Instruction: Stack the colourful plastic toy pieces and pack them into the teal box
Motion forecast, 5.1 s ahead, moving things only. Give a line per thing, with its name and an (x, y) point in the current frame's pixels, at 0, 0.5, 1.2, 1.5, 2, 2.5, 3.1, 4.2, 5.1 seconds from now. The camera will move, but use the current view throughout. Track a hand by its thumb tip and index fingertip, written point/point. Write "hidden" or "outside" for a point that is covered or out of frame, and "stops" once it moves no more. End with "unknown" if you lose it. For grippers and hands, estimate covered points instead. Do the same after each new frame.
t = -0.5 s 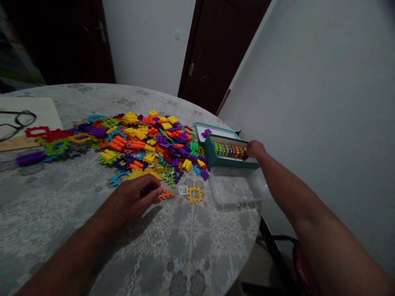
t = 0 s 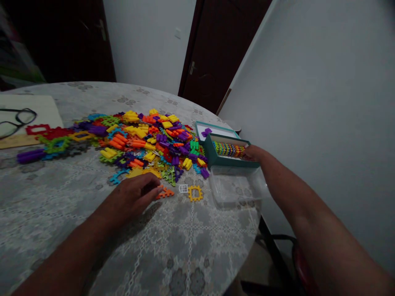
yellow solid square toy pieces: (146, 172) (146, 172) (146, 172) (146, 172) (160, 179) (166, 180) (163, 186) (142, 170) (133, 166)
left hand: (164, 187)/(160, 192) (142, 171)/(140, 172) (136, 177)/(135, 167) (145, 180)/(138, 166) (153, 185)/(157, 177) (160, 183)/(161, 183) (162, 184)/(163, 183) (138, 168)/(139, 164) (128, 163)/(129, 154)

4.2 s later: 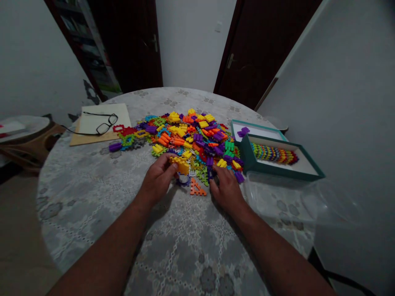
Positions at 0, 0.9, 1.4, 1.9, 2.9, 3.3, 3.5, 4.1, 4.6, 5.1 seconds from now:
yellow solid square toy pieces: (181, 166) (174, 161) (175, 163) (182, 165) (188, 171) (191, 176) (204, 168) hidden hidden hidden
left hand: (178, 164)/(179, 160) (170, 158)/(171, 150) (170, 159)/(171, 154) (177, 163)/(179, 156) (186, 169)/(191, 165) (191, 174)/(193, 169) (191, 172)/(193, 168) (190, 171)/(191, 170) (186, 169)/(188, 167) (187, 171)/(187, 170)
right hand: (212, 179)/(211, 167) (196, 191)/(191, 178) (198, 171)/(196, 168) (206, 167)/(203, 169) (190, 174)/(190, 171) (191, 175)/(194, 177) (209, 166)/(210, 168) (254, 155)/(257, 155) (250, 145)/(253, 152) (243, 157)/(248, 156)

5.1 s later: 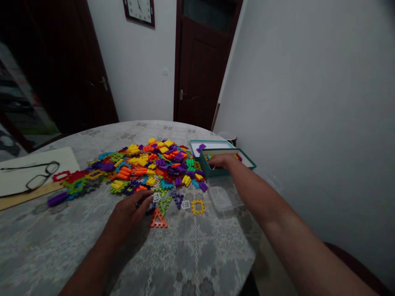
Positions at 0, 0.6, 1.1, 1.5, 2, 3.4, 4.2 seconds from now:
blue square frame toy piece: hidden hidden hidden (136, 204) (136, 204) (139, 211) (158, 205)
purple square frame toy piece: (148, 210) (148, 210) (148, 210) (148, 210) (148, 210) (148, 210) (156, 211)
yellow ridged tube toy piece: hidden hidden (119, 185) (119, 185) (119, 185) (104, 210) (105, 211)
left hand: (152, 197)/(154, 196) (152, 198)/(153, 198) (144, 196)/(145, 195) (130, 191)/(130, 190) (131, 202)/(133, 188) (138, 219)/(137, 207) (161, 212)/(161, 210)
right hand: (204, 170)/(207, 168) (205, 166)/(207, 165) (209, 167)/(213, 167) (209, 156)/(212, 160) (173, 195)/(169, 193) (168, 208)/(162, 207) (162, 207)/(162, 201)

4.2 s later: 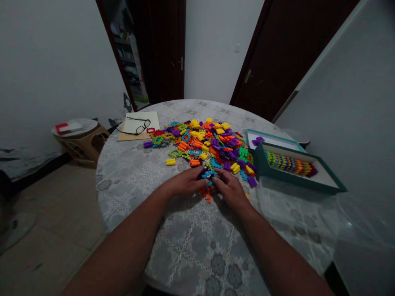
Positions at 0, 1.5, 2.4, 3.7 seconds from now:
blue square frame toy piece: (209, 175) (215, 180) (215, 181) (234, 169)
purple square frame toy piece: (205, 179) (204, 179) (209, 178) (232, 174)
left hand: (210, 183)/(208, 181) (206, 176)/(201, 183) (214, 183)/(211, 182) (216, 181)/(216, 170)
right hand: (211, 179)/(210, 174) (215, 179)/(214, 176) (219, 178)/(211, 168) (238, 169)/(238, 171)

